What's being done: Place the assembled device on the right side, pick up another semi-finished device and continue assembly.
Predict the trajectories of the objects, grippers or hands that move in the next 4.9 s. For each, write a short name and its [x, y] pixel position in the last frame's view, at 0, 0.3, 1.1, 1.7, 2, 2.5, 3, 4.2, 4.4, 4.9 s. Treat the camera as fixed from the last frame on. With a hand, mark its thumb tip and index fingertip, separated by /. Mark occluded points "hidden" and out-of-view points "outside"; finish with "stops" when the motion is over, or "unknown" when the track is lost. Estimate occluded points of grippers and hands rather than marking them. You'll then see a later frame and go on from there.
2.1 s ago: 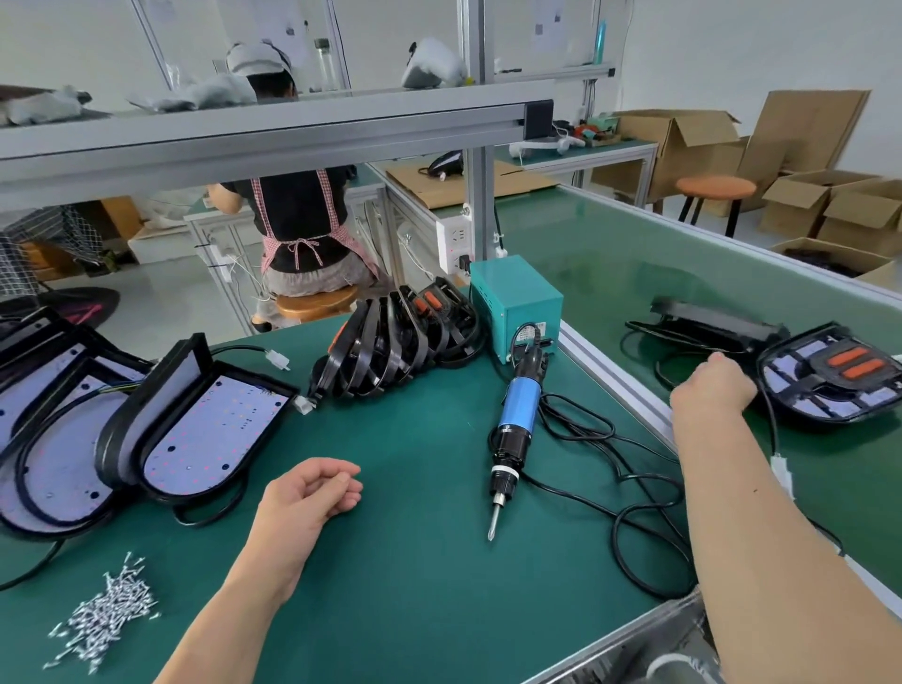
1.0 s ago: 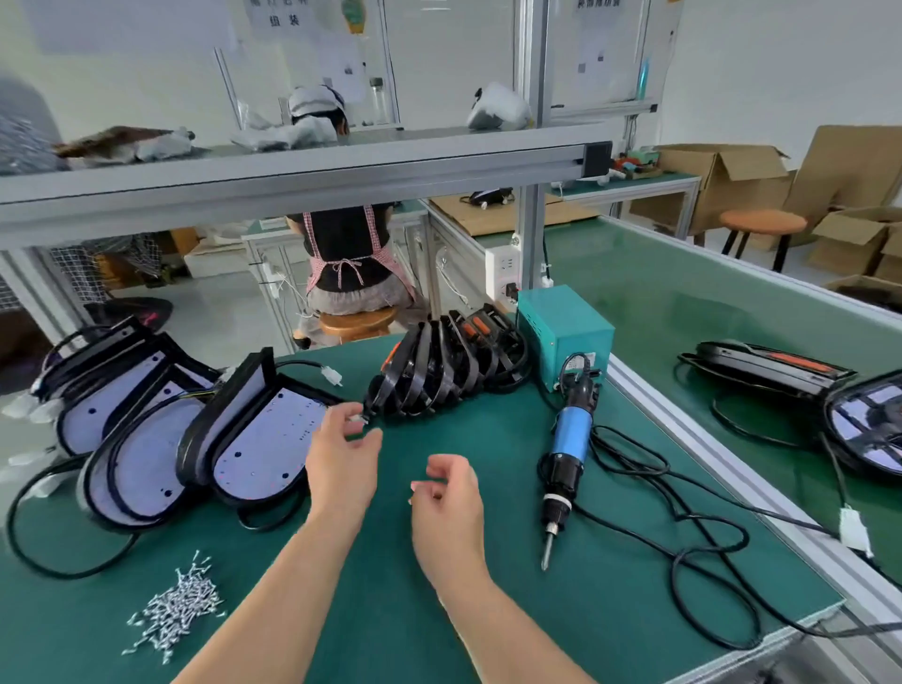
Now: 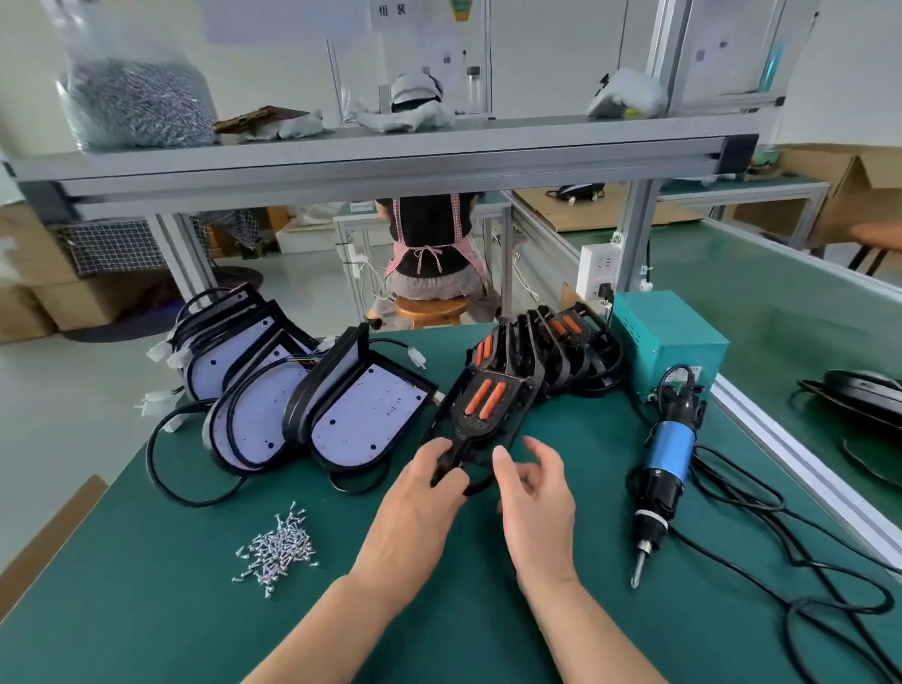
black cover frame with orange strips: [482, 413] [475, 426] [483, 424] [489, 426] [523, 422] [525, 421] [452, 485] [459, 519] [461, 527] [462, 535]
black housing with white LED panel and cable: [326, 381] [326, 381] [331, 363] [310, 291] [345, 293] [450, 482] [447, 506] [458, 535] [459, 544] [462, 553]
left hand: [453, 493]/[450, 493] [428, 458]/[422, 443] [322, 375]/[295, 388] [277, 300]/[269, 336] [318, 314]/[326, 317] [425, 500]/[421, 483] [388, 497]/[384, 473] [415, 522]/[408, 521] [413, 510]/[403, 540] [412, 525]/[407, 483]
right hand: [498, 446]/[517, 436] [492, 464]/[511, 442] [502, 476]/[499, 452] [501, 475]/[496, 454] [524, 466]/[524, 448] [536, 457]/[533, 451] [501, 485]/[500, 488] [502, 507]/[492, 504] [507, 511]/[502, 515] [505, 508]/[489, 464]

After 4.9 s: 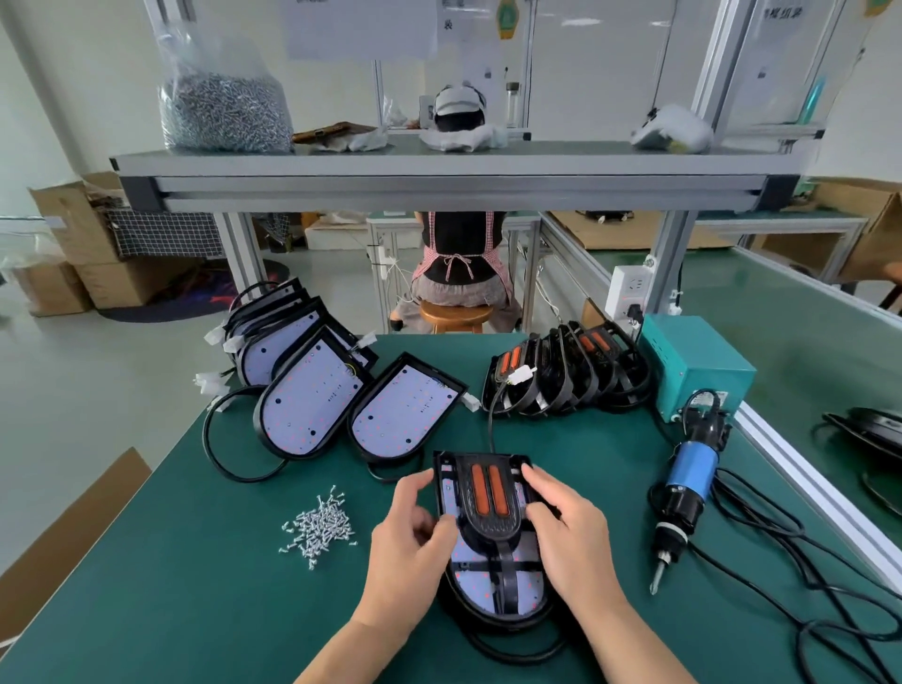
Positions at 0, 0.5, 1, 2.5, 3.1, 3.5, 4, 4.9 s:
blue and black electric screwdriver: [691, 475] [686, 463] [721, 462] [651, 411] [661, 414] [667, 412] [677, 411] [596, 353]
small silver screw: hidden hidden hidden [499, 497] [498, 492] [507, 497] [520, 494] [525, 473]
left hand: [447, 514]/[444, 474] [450, 494]/[444, 481] [358, 519]/[377, 504] [492, 501]/[499, 495] [497, 501]/[499, 492] [499, 506]/[491, 452] [511, 488]/[479, 424] [500, 496]/[473, 473]
right hand: [532, 508]/[518, 465] [647, 457]/[688, 443] [676, 463]/[714, 462] [640, 359]/[639, 373] [645, 363]/[650, 378] [667, 372]/[655, 382] [669, 370]/[668, 383] [565, 333]/[579, 341]

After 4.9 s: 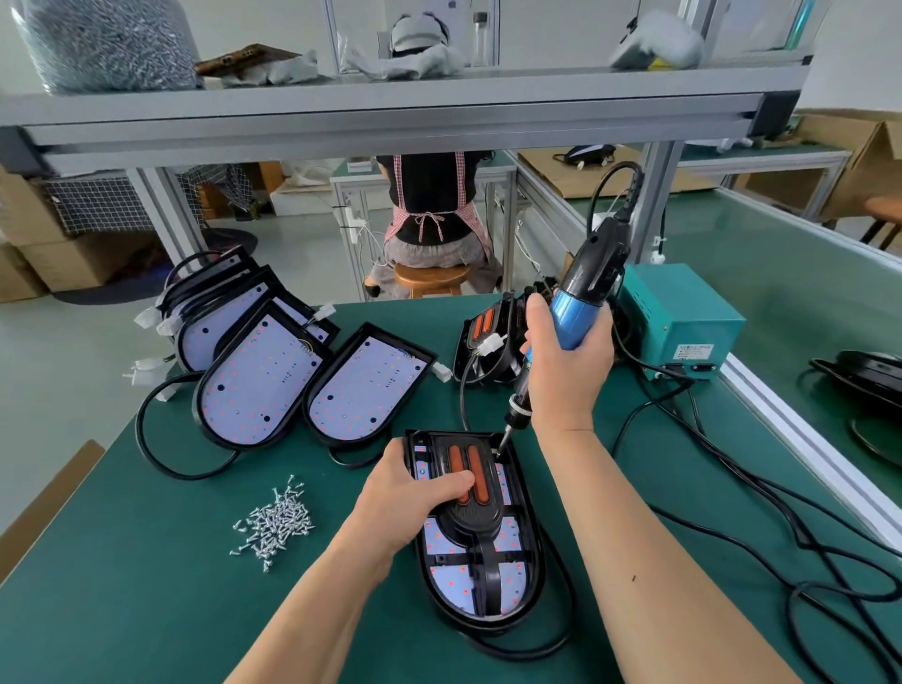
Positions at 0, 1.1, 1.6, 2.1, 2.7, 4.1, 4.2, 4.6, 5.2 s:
blue and black electric screwdriver: [572, 316] [636, 330] [626, 439] [618, 438] [618, 441] [684, 420] [689, 420] [696, 416] [694, 414]
left hand: [472, 479]/[443, 454] [469, 479]/[443, 453] [446, 471]/[444, 462] [311, 537]/[321, 507] [296, 517]/[305, 520] [471, 513]/[486, 510] [478, 520]/[486, 512] [488, 524]/[486, 519] [483, 524]/[484, 520]
right hand: [536, 294]/[553, 303] [594, 307]/[611, 308] [622, 398]/[599, 411] [615, 399]/[590, 409] [615, 399]/[591, 410] [677, 363]/[667, 377] [679, 361]/[670, 377] [685, 360]/[679, 376] [687, 359]/[678, 371]

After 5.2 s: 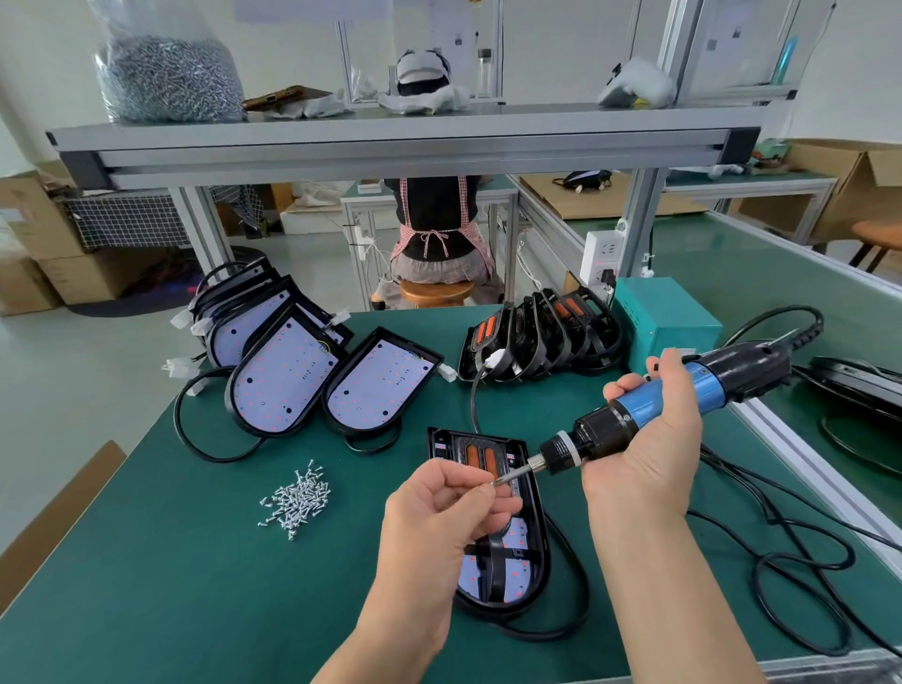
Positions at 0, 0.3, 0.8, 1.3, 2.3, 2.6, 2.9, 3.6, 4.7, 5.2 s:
blue and black electric screwdriver: [665, 395] [665, 407] [660, 398] [596, 397] [533, 393] [583, 382] [626, 437] [620, 453] [624, 395] [627, 398]
small silver screw: [496, 482] [497, 487] [528, 522] [524, 541] hidden hidden hidden hidden hidden hidden
left hand: [485, 490]/[486, 485] [483, 499]/[492, 498] [474, 478]/[415, 438] [488, 492]/[454, 472] [486, 492]/[454, 470] [482, 492]/[451, 474] [476, 477]/[449, 468] [315, 456]/[309, 456] [467, 482]/[468, 469] [474, 487]/[478, 472]
right hand: [657, 347]/[652, 360] [650, 361]/[655, 369] [626, 361]/[639, 369] [550, 377]/[567, 376] [487, 401]/[500, 388] [532, 365]/[544, 349] [611, 397]/[602, 408] [631, 417]/[594, 419] [613, 351]/[612, 369] [614, 352]/[612, 367]

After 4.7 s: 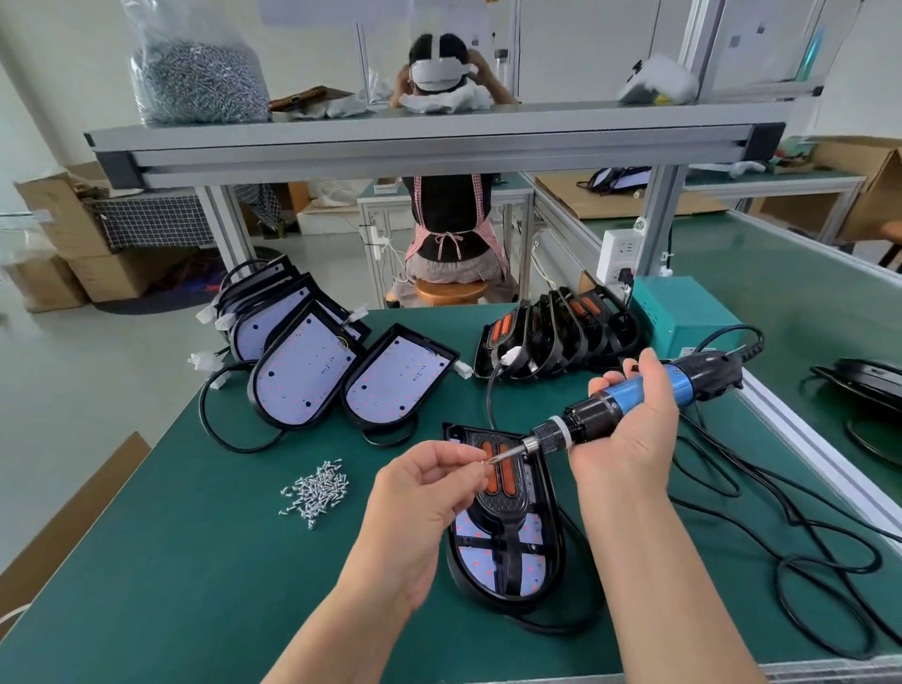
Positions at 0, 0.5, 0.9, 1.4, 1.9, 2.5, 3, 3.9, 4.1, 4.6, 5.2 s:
blue and black electric screwdriver: [643, 392] [646, 395] [654, 392] [598, 380] [559, 384] [535, 386] [537, 392] [625, 440] [625, 441] [626, 441] [655, 381]
small silver screw: [489, 461] [493, 466] [489, 475] [480, 524] [470, 533] hidden hidden hidden hidden hidden hidden
left hand: [484, 475]/[486, 462] [491, 480]/[496, 465] [503, 483]/[493, 442] [491, 465]/[466, 466] [496, 472]/[470, 467] [483, 475]/[463, 476] [495, 470]/[463, 471] [373, 429]/[377, 437] [329, 451]/[334, 447] [357, 429]/[364, 430] [495, 467]/[503, 456]
right hand: [632, 347]/[631, 366] [633, 348]/[631, 364] [639, 345]/[642, 360] [561, 352]/[573, 359] [516, 361]/[531, 366] [485, 379]/[504, 381] [489, 378]/[495, 349] [626, 401]/[603, 407] [626, 401]/[603, 406] [624, 401]/[604, 408] [645, 333]/[634, 349]

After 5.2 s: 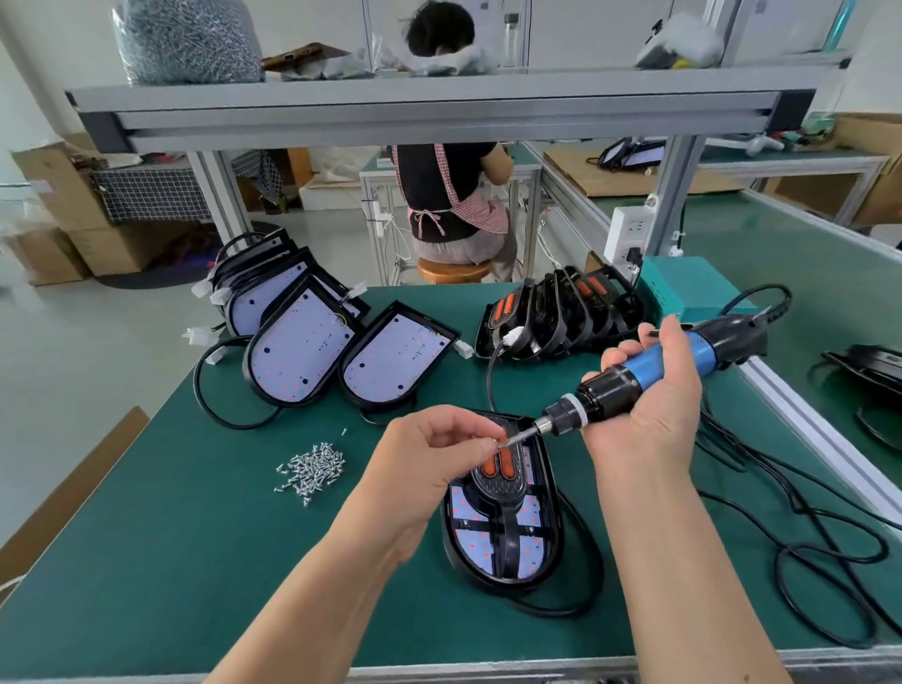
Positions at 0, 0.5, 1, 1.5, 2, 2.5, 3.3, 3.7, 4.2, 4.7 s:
blue and black electric screwdriver: [662, 364] [666, 359] [672, 359] [637, 341] [574, 297] [532, 291] [520, 290] [526, 298] [535, 298] [522, 303]
small silver screw: [498, 446] [500, 442] [499, 442] [473, 428] [460, 421] [453, 417] [453, 417] [452, 417] [453, 420] hidden
left hand: [493, 449]/[502, 438] [497, 455]/[504, 441] [491, 452]/[499, 426] [476, 442]/[465, 400] [489, 454]/[461, 428] [488, 448]/[467, 422] [490, 451]/[465, 423] [489, 449]/[467, 423] [489, 447]/[458, 416] [489, 451]/[470, 427]
right hand: [655, 313]/[641, 330] [655, 305]/[646, 323] [657, 308]/[656, 320] [618, 297]/[624, 313] [543, 271]/[557, 280] [495, 269]/[514, 277] [480, 268]/[499, 276] [489, 272]/[510, 282] [498, 283]/[515, 287] [479, 294]/[495, 284]

